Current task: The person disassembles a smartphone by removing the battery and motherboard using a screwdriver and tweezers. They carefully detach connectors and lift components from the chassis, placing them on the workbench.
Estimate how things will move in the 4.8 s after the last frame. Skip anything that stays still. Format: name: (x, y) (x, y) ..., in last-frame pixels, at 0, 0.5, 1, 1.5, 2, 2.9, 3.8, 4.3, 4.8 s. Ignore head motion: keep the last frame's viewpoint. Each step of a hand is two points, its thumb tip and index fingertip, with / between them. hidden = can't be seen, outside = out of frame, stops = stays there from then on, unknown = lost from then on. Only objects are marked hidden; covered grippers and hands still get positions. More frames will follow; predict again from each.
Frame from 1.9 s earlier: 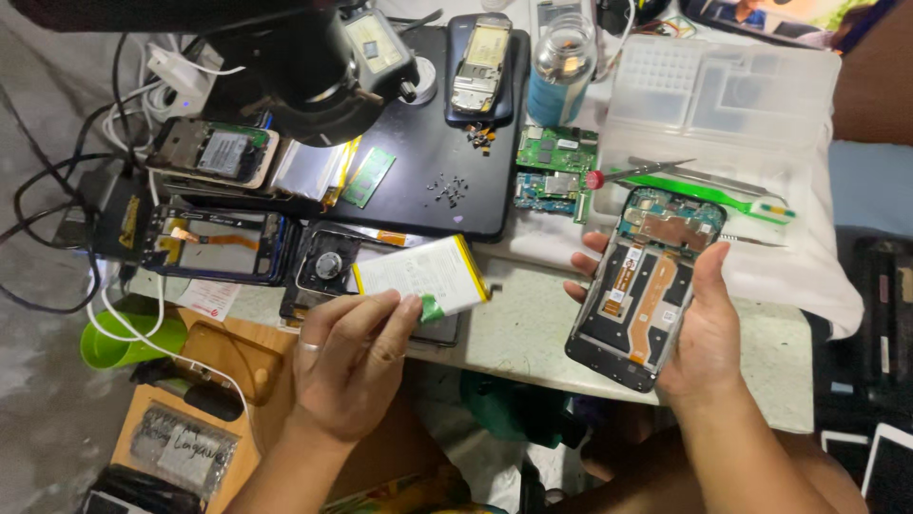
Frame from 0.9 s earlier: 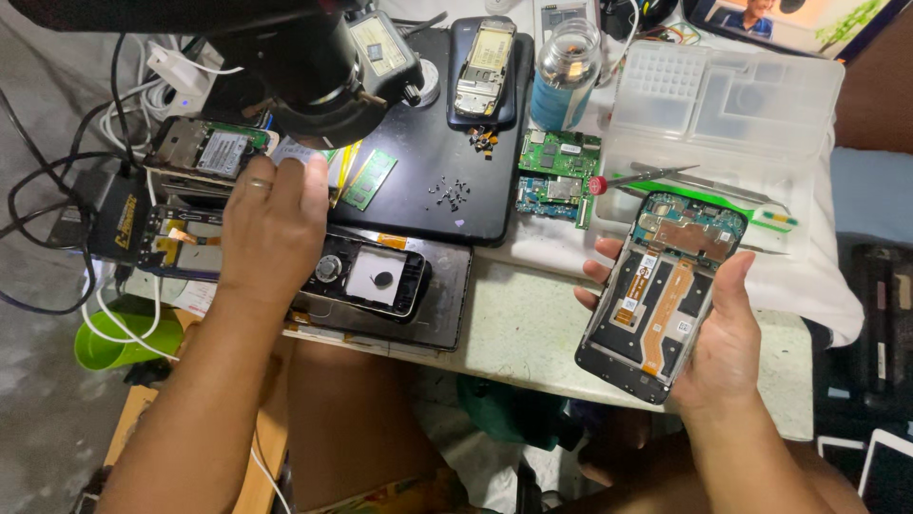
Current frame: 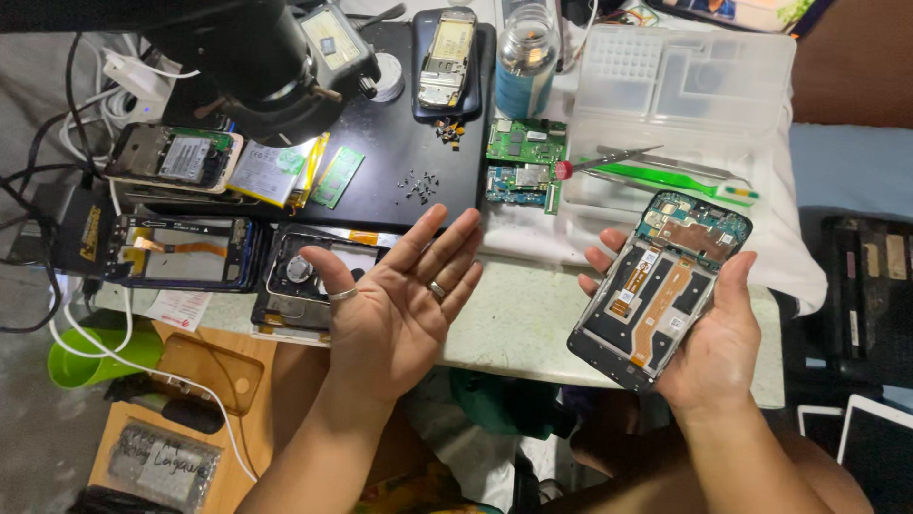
smartphone chassis: (660, 291) (645, 296) (586, 312) (558, 304) (557, 302) (565, 309) (563, 309) (576, 304) (607, 279)
motherboard with copper shield: (693, 231) (688, 251) (637, 296) (603, 305) (602, 303) (614, 315) (612, 315) (628, 308) (672, 262)
left hand: (302, 248)/(446, 212) (612, 395)/(569, 272) (535, 377)/(546, 253) (494, 355)/(549, 255) (508, 356)/(520, 241) (492, 334)/(550, 253) (495, 341)/(551, 256) (505, 346)/(552, 253) (534, 336)/(471, 193)
right hand: (764, 253)/(653, 216) (728, 284)/(638, 235) outside/(778, 190) outside/(829, 186) outside/(867, 192) (655, 305)/(650, 255) (640, 294)/(628, 253) (630, 297)/(630, 244) (795, 246)/(700, 204)

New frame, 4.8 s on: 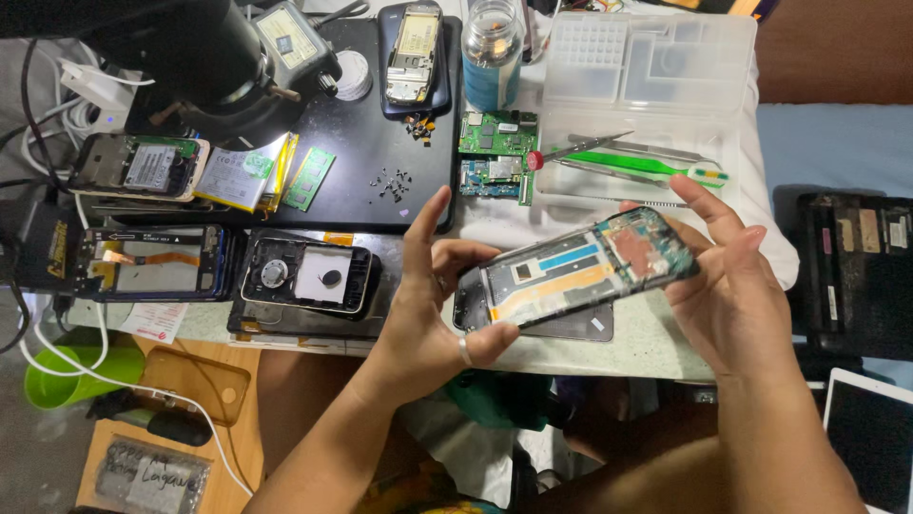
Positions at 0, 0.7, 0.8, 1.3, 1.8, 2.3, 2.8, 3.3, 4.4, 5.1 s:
smartphone chassis: (582, 268) (564, 232) (564, 231) (669, 246) (779, 206) (749, 220) (640, 278) (582, 277) (566, 284) (563, 281)
grey display panel with flex cable: (556, 323) (556, 323) (556, 323) (556, 323) (539, 308) (535, 330) (401, 331) (120, 342) (37, 467) (115, 484)
left hand: (511, 330)/(440, 189) (478, 257)/(547, 261) (479, 258)/(546, 261) (504, 283)/(502, 231) (495, 364)/(500, 319) (490, 366)/(493, 332) (331, 340)/(334, 331) outside outside (174, 481)/(164, 463)
right hand: (762, 226)/(672, 188) (688, 228)/(668, 190) (693, 224)/(672, 189) (756, 222)/(805, 172) (854, 229)/(862, 206) (836, 237)/(832, 221) (718, 265)/(744, 218) (646, 282)/(667, 214) (624, 294)/(644, 218) (620, 288)/(652, 201)

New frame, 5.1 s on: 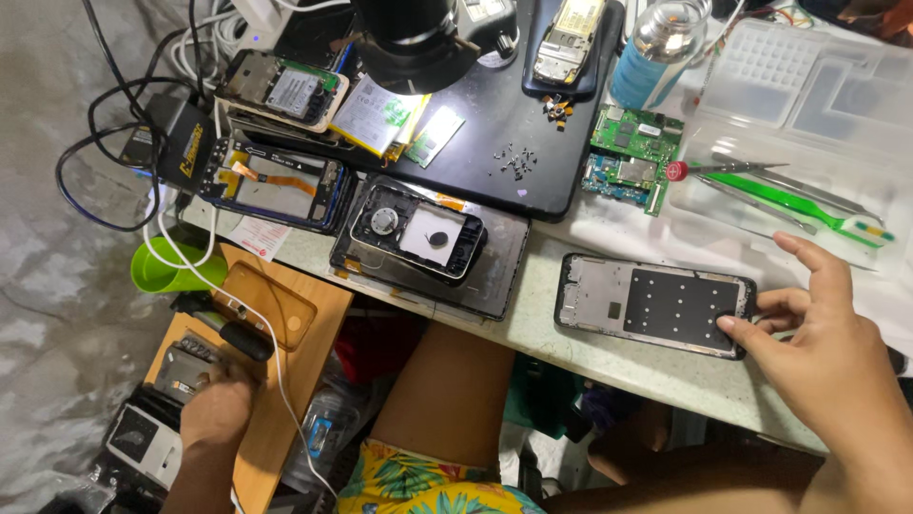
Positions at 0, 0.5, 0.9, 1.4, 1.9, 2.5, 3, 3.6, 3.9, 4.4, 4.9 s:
smartphone chassis: (656, 306) (655, 306) (660, 310) (673, 312) (672, 311) (699, 307) (679, 318) (652, 308) (651, 307) (648, 311) (658, 311)
grey display panel with flex cable: (193, 374) (195, 363) (240, 380) stops
motherboard with copper shield: hidden hidden hidden hidden hidden (762, 294) (742, 288) (711, 320) (707, 321) (704, 327) (716, 323)
left hand: (236, 388)/(231, 369) (254, 352)/(236, 359) (543, 370)/(556, 356) (597, 353)/(611, 331) (597, 349)/(610, 331) (605, 319)/(604, 307) (600, 305)/(602, 306) (600, 269)/(611, 258) (635, 349)/(620, 339) (594, 352)/(618, 335) (656, 393)/(674, 363)
right hand: (725, 328)/(789, 246) (730, 331)/(785, 249) (742, 330)/(784, 257) (750, 332)/(781, 258) (771, 315)/(795, 253) (827, 290)/(848, 244) (795, 311)/(839, 244) (816, 296)/(817, 290) (813, 293)/(799, 302) outside/(873, 264) outside

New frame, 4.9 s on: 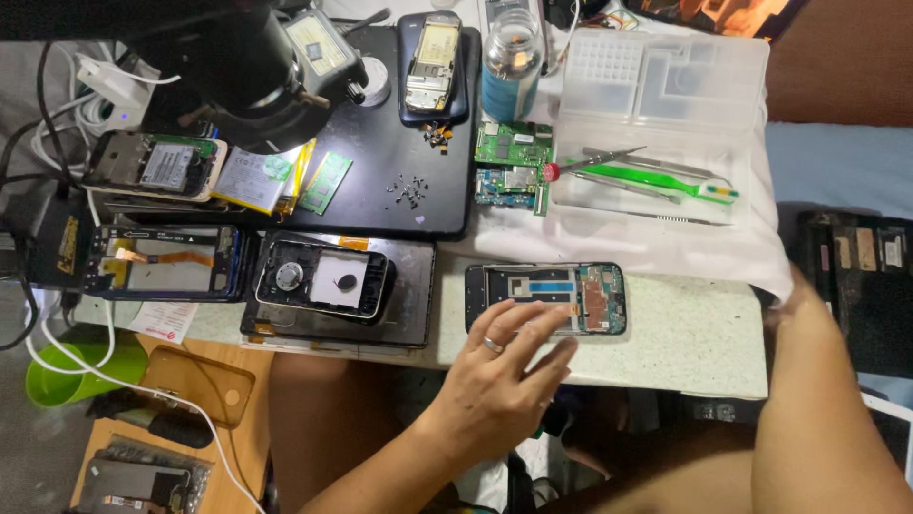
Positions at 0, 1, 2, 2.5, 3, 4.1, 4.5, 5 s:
smartphone chassis: (545, 298) (545, 298) (545, 298) (545, 298) (545, 298) (520, 309) stops
red-capped precision screwdriver: (585, 163) (585, 163) (588, 160) (589, 159) (451, 259) (504, 320) (503, 351) (492, 355)
motherboard with copper shield: (599, 298) (599, 298) (599, 298) (599, 298) (599, 298) (568, 322) stops
left hand: (564, 374)/(571, 343) (800, 265)/(804, 243) (643, 166)/(641, 148) (570, 167)/(556, 158) (424, 266)/(410, 226) (514, 327)/(494, 300) (525, 360)/(507, 345) (497, 363)/(469, 349)
right hand: (813, 209)/(786, 213) (800, 202)/(780, 216) (796, 192)/(781, 213) (806, 176)/(780, 191) (777, 245)/(791, 243) (579, 364)/(571, 264) (582, 366)/(571, 266) (584, 367)/(567, 307)

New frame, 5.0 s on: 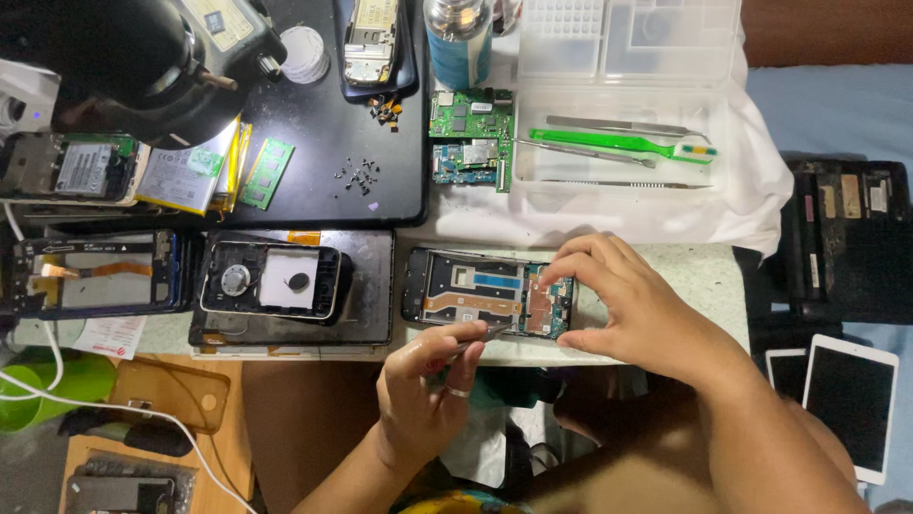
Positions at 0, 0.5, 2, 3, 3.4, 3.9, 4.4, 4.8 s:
smartphone chassis: (489, 294) (488, 290) (485, 293) (517, 275) stops
red-capped precision screwdriver: (468, 343) (443, 347) (456, 339) (469, 296) (496, 292) (509, 262) (515, 265) (528, 257)
motherboard with copper shield: (546, 303) (545, 299) (541, 305) (561, 255) (560, 257) (568, 259) (571, 255) (575, 250)
left hand: (474, 350)/(441, 340) (447, 350)/(424, 350) (457, 344)/(430, 350) (462, 321)/(454, 318) (468, 318)/(484, 291) (509, 287)/(514, 267) (538, 291)/(533, 288) (538, 294)/(533, 289)
right hand: (570, 345)/(548, 283) (568, 341)/(535, 305) (568, 351)/(538, 266) (573, 301)/(563, 229) (574, 299)/(562, 228) (574, 305)/(568, 227) (576, 304)/(566, 273) (577, 296)/(567, 268)

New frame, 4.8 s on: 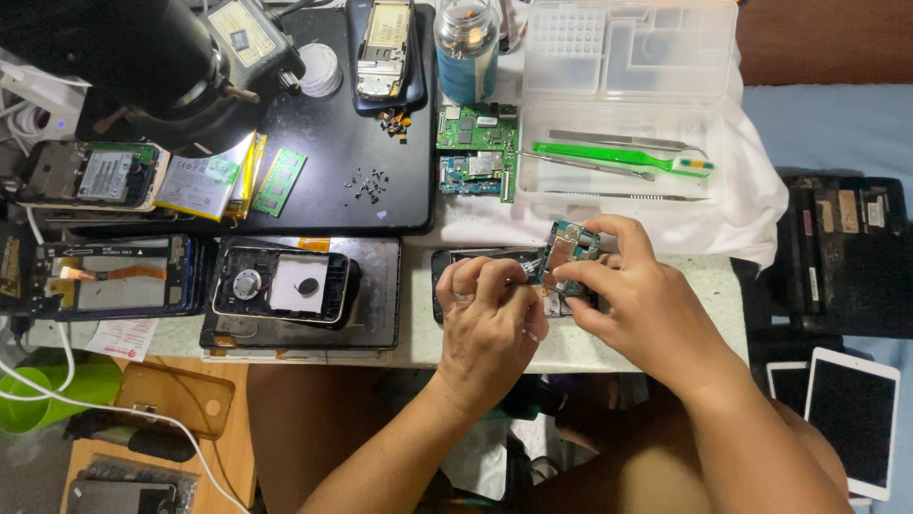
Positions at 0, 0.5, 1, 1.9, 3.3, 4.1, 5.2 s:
red-capped precision screwdriver: (525, 267) (496, 285) (496, 285) (518, 279) (515, 282) (484, 301) (503, 290)
motherboard with copper shield: (571, 260) (568, 256) (567, 260) (565, 260) (590, 245) (552, 274) (562, 262)
left hand: (535, 303)/(530, 298) (566, 409)/(573, 378) (578, 385)/(571, 360) (546, 300)/(552, 280) (540, 295)/(537, 282) (514, 278)/(504, 269) (529, 285)/(518, 265)
right hand: (573, 305)/(563, 278) (574, 304)/(560, 260) (571, 306)/(558, 256) (569, 304)/(558, 255) (594, 296)/(611, 214) (588, 269)/(582, 243) (605, 242)/(599, 227)

